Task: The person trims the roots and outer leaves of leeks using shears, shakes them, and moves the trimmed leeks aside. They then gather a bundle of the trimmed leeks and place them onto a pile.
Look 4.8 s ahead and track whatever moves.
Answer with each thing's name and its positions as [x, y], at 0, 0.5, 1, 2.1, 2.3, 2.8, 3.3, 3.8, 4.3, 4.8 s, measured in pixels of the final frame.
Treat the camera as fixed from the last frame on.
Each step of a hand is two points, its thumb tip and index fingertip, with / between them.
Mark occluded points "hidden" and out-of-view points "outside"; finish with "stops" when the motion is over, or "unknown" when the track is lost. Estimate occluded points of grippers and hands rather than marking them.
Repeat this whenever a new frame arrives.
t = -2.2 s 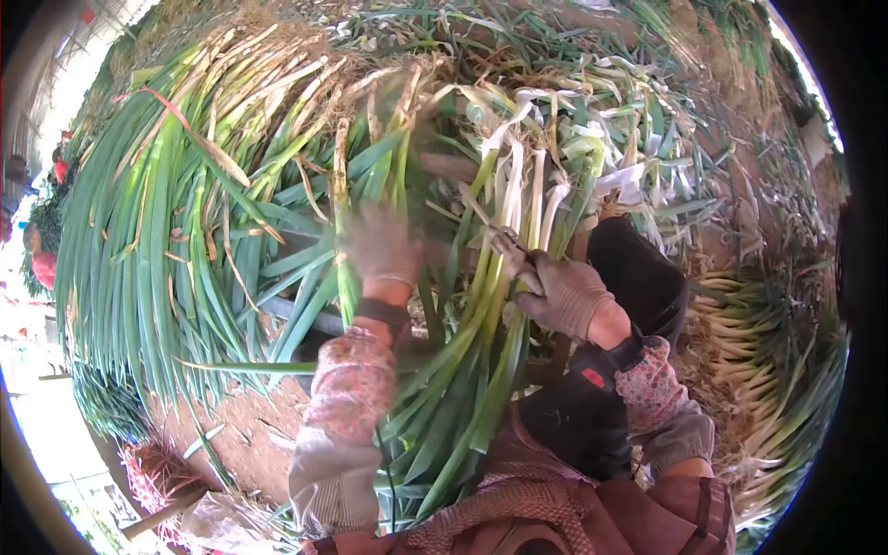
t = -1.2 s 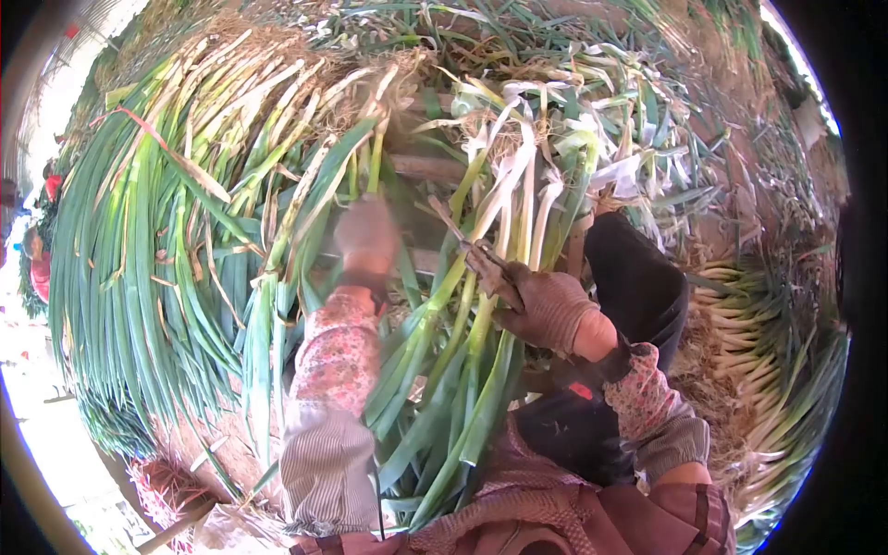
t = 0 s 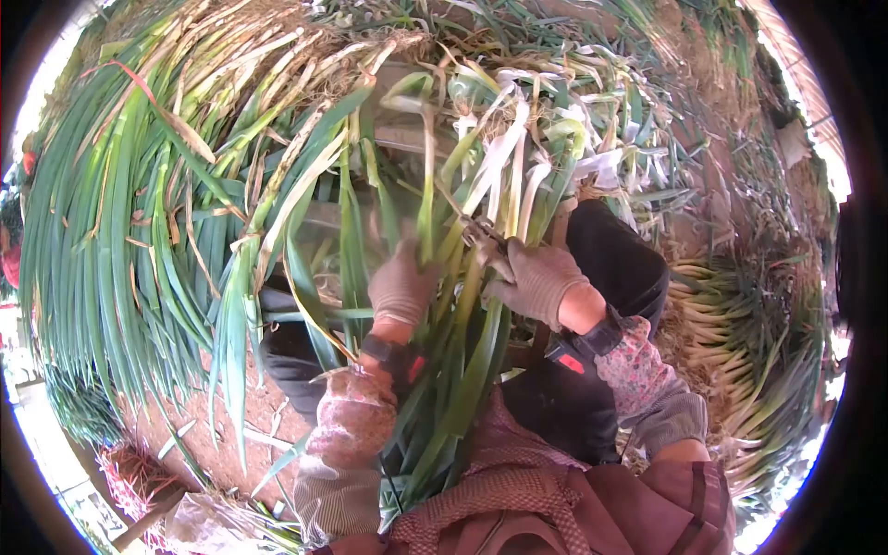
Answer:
metal shears: [476, 233] [458, 204] [452, 181] [481, 228] [488, 228] [470, 249] [468, 191] [487, 209] [462, 195] [457, 178]
slender leek: [426, 229] [413, 241] [428, 247] [445, 227] stops
slender leek with bent leaves: [347, 201] [347, 201] [347, 201] [374, 215] [388, 82] [410, 210] [421, 211] [379, 177] [412, 242] [424, 251]
left hand: [437, 264]/[409, 245] [420, 284]/[403, 261] [428, 312]/[412, 282] [426, 222]/[420, 187] [399, 129]/[391, 88] [422, 229]/[410, 211] [421, 249]/[411, 214] [397, 205]/[397, 181] [409, 297]/[398, 247] [413, 317]/[411, 272]
right hand: [495, 283]/[517, 257] [475, 245]/[500, 229] [462, 219]/[489, 210] [494, 282]/[510, 255] [503, 280]/[519, 253] [491, 303]/[510, 278] [483, 233]/[506, 218] [503, 256]/[524, 238] [478, 239]/[503, 227] [475, 219]/[500, 211]

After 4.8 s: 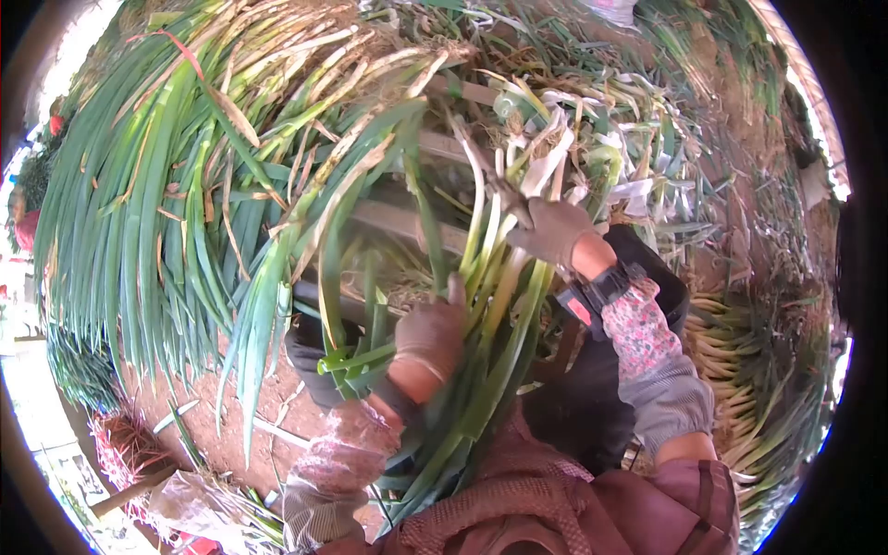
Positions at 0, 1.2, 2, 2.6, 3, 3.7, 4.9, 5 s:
metal shears: [504, 191] [490, 248] [483, 269] [463, 254] [456, 269] [463, 185] [486, 178] [484, 183]
thick leek with long leaves: [284, 243] [292, 230] [388, 235] [382, 233] [373, 233] [378, 221] [402, 237] [402, 237]
slender leek with bent leaves: [469, 257] [471, 232] [471, 232] [471, 232] [471, 232] hidden hidden hidden
left hand: [446, 321]/[449, 277] [311, 232]/[286, 223] [390, 233]/[375, 218] [402, 245]/[373, 216] [389, 237]/[369, 217] [419, 251]/[418, 237] [406, 255]/[388, 234] [407, 255]/[389, 235]
right hand: [518, 232]/[540, 227] [507, 298]/[525, 268] [504, 326]/[521, 296] [483, 315]/[506, 284] [477, 313]/[498, 284] [478, 231]/[501, 220] [503, 219]/[506, 210] [501, 223]/[509, 216]

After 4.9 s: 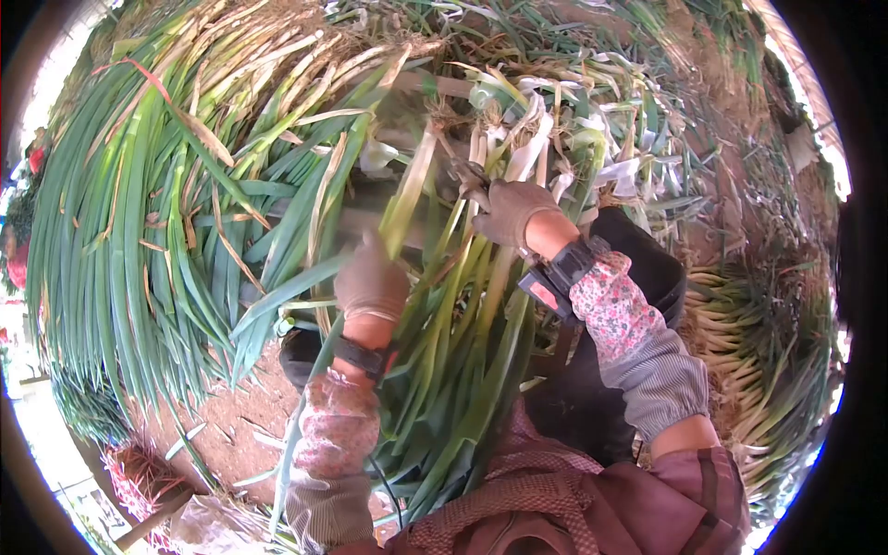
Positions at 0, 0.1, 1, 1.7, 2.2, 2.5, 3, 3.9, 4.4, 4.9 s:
metal shears: [466, 176] [465, 181] [478, 205] [476, 201] [468, 190] [499, 190] [705, 269] hidden hidden hidden
thick leek with long leaves: [384, 247] [384, 246] [403, 244] [330, 206] [387, 267] [386, 269] [378, 281] stops
bundle of trimmed leeks: [475, 289] [475, 289] [475, 289] [475, 289] [475, 289] [475, 289] [491, 303] [495, 301] [486, 295] [482, 295]
left hand: [391, 263]/[371, 243] [392, 263]/[372, 244] [407, 265]/[392, 253] [337, 217]/[327, 208] [390, 278]/[378, 260] [398, 290]/[369, 268] [473, 256]/[435, 240] [489, 288]/[460, 278] [468, 277]/[467, 266] [468, 275]/[466, 265]
right hand: [487, 217]/[490, 207] [485, 222]/[494, 213] [496, 250]/[515, 243] [486, 265]/[507, 248] [490, 238]/[494, 226] [511, 246]/[533, 232] [689, 287]/[701, 281] [597, 297]/[612, 264] [528, 272]/[563, 215] [521, 270]/[536, 228]

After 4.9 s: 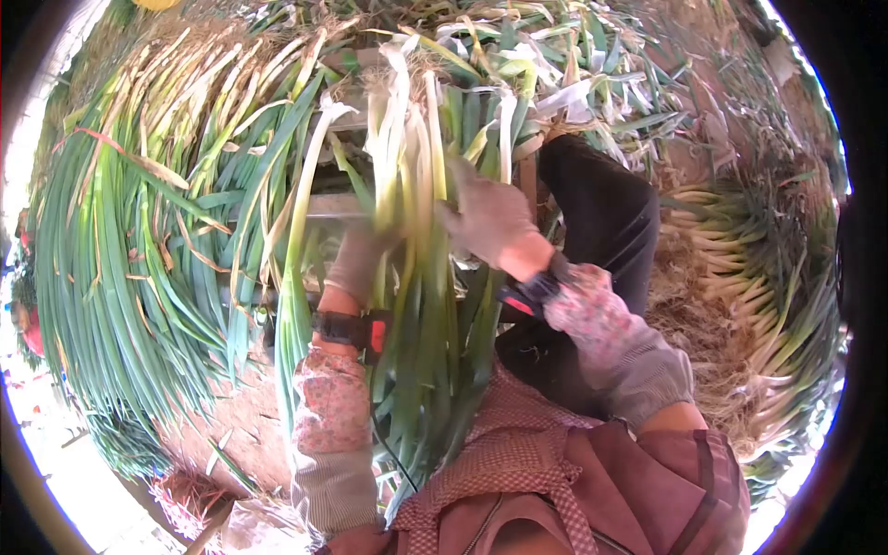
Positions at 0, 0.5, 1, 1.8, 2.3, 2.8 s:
bundle of trimmed leeks: [419, 250] [422, 258] [439, 257] [402, 239] [399, 241] [374, 239]
left hand: [398, 233]/[398, 224] [391, 239]/[399, 230] [413, 241]/[410, 222] [358, 215]/[360, 201] [414, 301]/[388, 225] [392, 288]/[355, 250]
right hand: [447, 217]/[458, 171] [453, 205]/[452, 201] [478, 203]/[484, 172] [396, 204]/[398, 210] [375, 172]/[374, 176] [414, 9]/[404, 18]

